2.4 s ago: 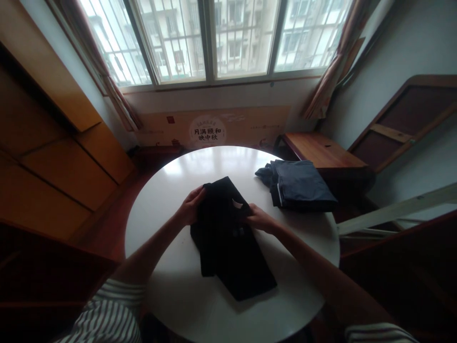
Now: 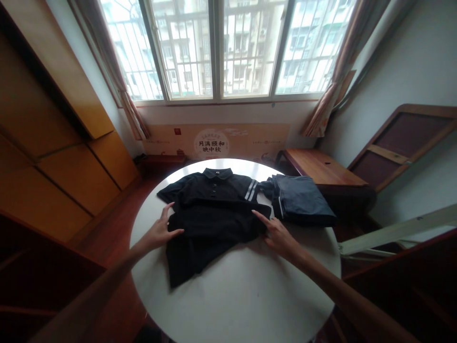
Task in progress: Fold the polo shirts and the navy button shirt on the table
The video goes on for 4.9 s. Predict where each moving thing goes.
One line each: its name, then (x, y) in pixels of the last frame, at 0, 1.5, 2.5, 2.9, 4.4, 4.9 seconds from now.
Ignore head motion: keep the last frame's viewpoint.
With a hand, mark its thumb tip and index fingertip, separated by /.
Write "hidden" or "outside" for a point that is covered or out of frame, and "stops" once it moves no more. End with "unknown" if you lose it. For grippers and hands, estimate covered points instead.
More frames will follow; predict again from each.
black polo shirt with striped sleeve: (211, 217) (225, 243) (222, 254) (222, 253) (223, 222) (221, 236)
left hand: (185, 230)/(175, 204) (215, 188)/(214, 186) (199, 203)/(200, 198) (199, 212)/(199, 205) (180, 262)/(192, 249) (161, 256)/(162, 262)
right hand: (262, 232)/(253, 212) (249, 221)/(249, 208) (234, 236)/(229, 225) (233, 237)/(227, 215) (279, 269)/(262, 260) (278, 295)/(275, 301)

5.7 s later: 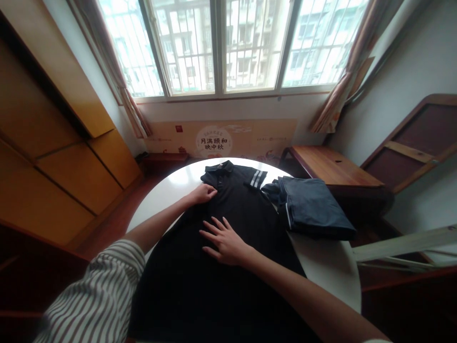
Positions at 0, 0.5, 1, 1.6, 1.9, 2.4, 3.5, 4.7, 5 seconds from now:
black polo shirt with striped sleeve: (225, 250) (226, 251) (225, 251) (218, 249) (219, 248) (221, 253) (225, 243) (220, 241) (215, 241)
left hand: (213, 190)/(212, 191) (213, 177)/(208, 177) (202, 168)/(196, 168) (174, 171)/(171, 170) (193, 184)/(190, 179) (201, 188)/(199, 183) (215, 179)/(211, 174) (211, 187)/(212, 183) (190, 297)/(199, 266)

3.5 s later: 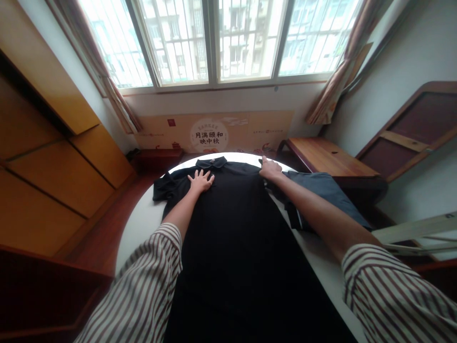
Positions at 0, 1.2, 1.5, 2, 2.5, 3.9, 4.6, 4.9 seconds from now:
black polo shirt with striped sleeve: (228, 244) (225, 244) (222, 247) (223, 251) (223, 251) (221, 250) (226, 258) (226, 258)
left hand: (214, 176)/(210, 171) (212, 186)/(212, 181) (198, 313)/(206, 276) outside/(166, 329) (126, 342)/(149, 333) (105, 338)/outside (184, 219)/(187, 221) (201, 178)/(198, 173)
right hand: (260, 172)/(262, 162) (230, 222)/(231, 204) outside/(258, 293) (316, 334)/(287, 321) (314, 333)/(298, 321) (330, 311)/(289, 286) (243, 271)/(237, 257) (200, 240)/(195, 222)

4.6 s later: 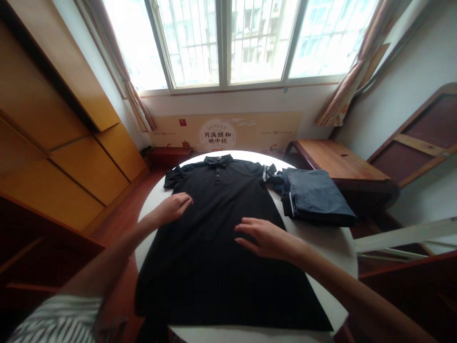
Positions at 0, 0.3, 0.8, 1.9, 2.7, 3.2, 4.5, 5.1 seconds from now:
black polo shirt with striped sleeve: (223, 238) (223, 238) (230, 232) (223, 233) (223, 235) (223, 234) (222, 238) (223, 239)
left hand: (192, 202)/(193, 205) (208, 172)/(206, 167) (198, 165)/(198, 161) (186, 164)/(184, 160) (190, 169)/(187, 172) (187, 170)/(184, 169) (165, 168)/(167, 167) (193, 174)/(192, 172)
right hand: (238, 242)/(234, 234) (204, 221)/(201, 207) (204, 221)/(201, 208) unknown

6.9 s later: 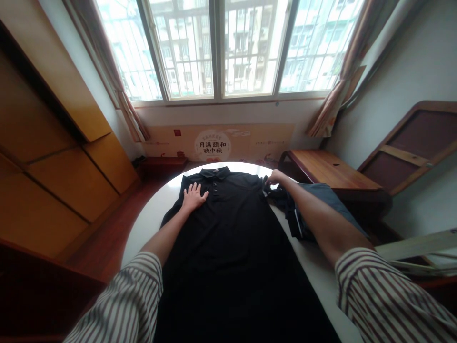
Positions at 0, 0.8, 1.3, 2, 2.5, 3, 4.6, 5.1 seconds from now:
black polo shirt with striped sleeve: (227, 250) (225, 252) (224, 259) (223, 263) (223, 257) (225, 269) (229, 267) (222, 223)
right hand: (263, 180)/(266, 178) (232, 194)/(236, 184) (245, 241)/(246, 220) outside outside outside unknown

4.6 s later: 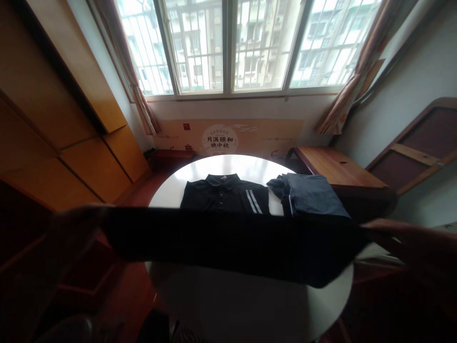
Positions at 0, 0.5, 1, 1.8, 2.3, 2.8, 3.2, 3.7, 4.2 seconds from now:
black polo shirt with striped sleeve: (228, 233) (225, 205) (227, 209) (227, 204) (226, 204) (224, 233) (224, 233) (224, 233) (223, 237)
left hand: (106, 211)/(111, 211) (186, 164)/(180, 171) (192, 168)/(190, 169) (202, 206)/(206, 198) (209, 225)/(214, 229) (231, 206)/(230, 202) (230, 194)/(225, 191) (225, 192)/(220, 192) (204, 164)/(203, 151)

